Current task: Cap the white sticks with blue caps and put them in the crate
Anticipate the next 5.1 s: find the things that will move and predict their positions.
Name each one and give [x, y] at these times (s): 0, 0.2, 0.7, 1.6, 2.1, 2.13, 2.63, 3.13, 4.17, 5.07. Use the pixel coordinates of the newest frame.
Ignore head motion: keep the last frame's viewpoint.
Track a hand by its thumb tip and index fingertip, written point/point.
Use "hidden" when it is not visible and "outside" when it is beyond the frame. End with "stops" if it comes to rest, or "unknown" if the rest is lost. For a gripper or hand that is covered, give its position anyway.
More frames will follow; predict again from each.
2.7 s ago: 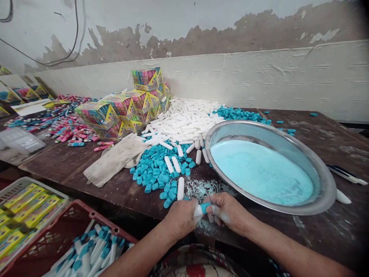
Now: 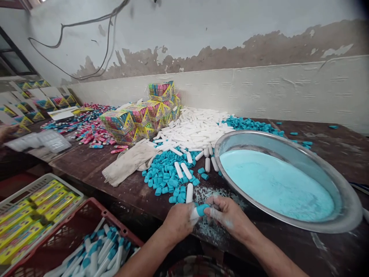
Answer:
white stick: [194, 214] [194, 214] [89, 266] hidden hidden hidden hidden hidden hidden hidden
white stick: [178, 170] [178, 170] [178, 170] [180, 167] [186, 168] [189, 171] [256, 181] [251, 180] [245, 177] [265, 178]
left hand: [198, 216]/[194, 216] [197, 218]/[196, 217] [107, 263]/[105, 249] [180, 168]/[176, 167] [189, 172]/[189, 172] [193, 176]/[193, 176] [192, 206]/[194, 193] [180, 202]/[180, 190] [179, 201]/[179, 191] [256, 186]/[256, 174]
right hand: [204, 209]/[206, 211] [201, 211]/[205, 214] [212, 218]/[208, 211] [211, 207]/[208, 207] [213, 199]/[208, 194] [213, 197]/[209, 190] [253, 183]/[246, 185] [243, 181]/[239, 185] [251, 183]/[246, 182] [268, 184]/[265, 184]

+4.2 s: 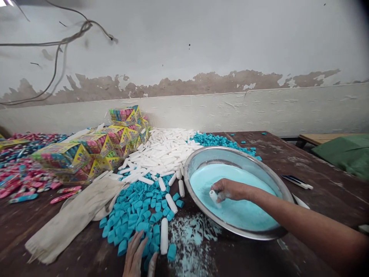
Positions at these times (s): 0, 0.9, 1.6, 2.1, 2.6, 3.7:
white stick: [214, 196] [229, 195] [228, 200] [151, 216] [129, 260] [157, 261]
left hand: [150, 252]/[149, 236] [222, 207]/[221, 194] [229, 204]/[236, 202] [159, 222]/[158, 225] [137, 264]/[141, 264] outside
right hand: [220, 201]/[216, 201] [232, 201]/[230, 200] [250, 213]/[240, 209] [226, 244]/[215, 237] [154, 246]/[152, 243] [165, 249]/[168, 246]

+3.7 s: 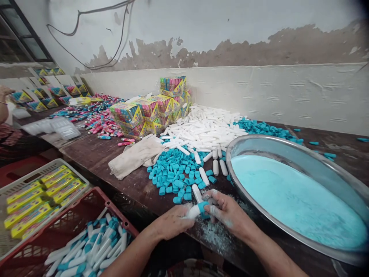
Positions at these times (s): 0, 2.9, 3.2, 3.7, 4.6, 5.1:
white stick: [194, 212] [156, 207] [158, 206] [154, 208] [175, 198] [182, 209]
blue cap: [204, 207] [159, 198] [161, 197] [158, 199] [181, 193] [189, 205]
blue cap: hidden hidden hidden hidden [188, 192] [196, 201]
left hand: [195, 224]/[195, 226] [167, 202]/[163, 209] [168, 202]/[166, 207] [165, 204]/[162, 211] [184, 200]/[182, 205] [187, 214]/[183, 215]
right hand: [203, 207]/[205, 206] [194, 171]/[191, 172] [201, 171]/[198, 173] [181, 170]/[181, 167] [190, 201]/[184, 200] [196, 204]/[199, 203]

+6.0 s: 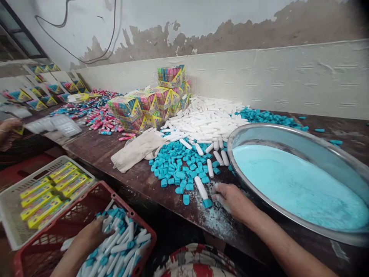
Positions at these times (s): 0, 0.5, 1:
white stick: [201, 188] [198, 186] [247, 208]
left hand: [115, 225]/[111, 221] [184, 194]/[190, 184] [223, 209]/[228, 209]
right hand: [217, 195]/[217, 200] [206, 190]/[205, 191] [227, 204]/[222, 207]

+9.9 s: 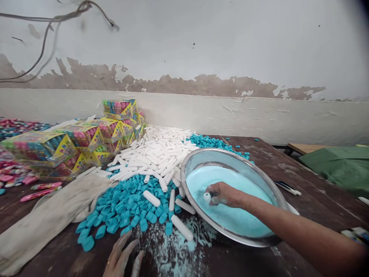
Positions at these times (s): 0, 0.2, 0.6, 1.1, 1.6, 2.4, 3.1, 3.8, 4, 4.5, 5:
white stick: [208, 199] [218, 197] [235, 197] [230, 206] [142, 248] [130, 259] [156, 262] outside [170, 274] [153, 259] [136, 249]
white stick: [182, 228] [182, 228] [182, 229] [181, 230] [181, 231] [143, 233] [143, 233] [143, 233] [143, 233] [143, 233] [132, 236]
blue cap: hidden hidden hidden hidden hidden [166, 231] [174, 259] [178, 263] [179, 261] [162, 245] [145, 236]
right hand: [212, 203]/[207, 201] [222, 202]/[217, 198] [239, 205]/[235, 202] [254, 210]/[241, 201] [196, 244]/[187, 242] [173, 226]/[166, 230] [176, 256]/[178, 255] [176, 269]/[180, 264] [178, 269]/[181, 264] [173, 248]/[166, 248] [161, 239]/[149, 228]

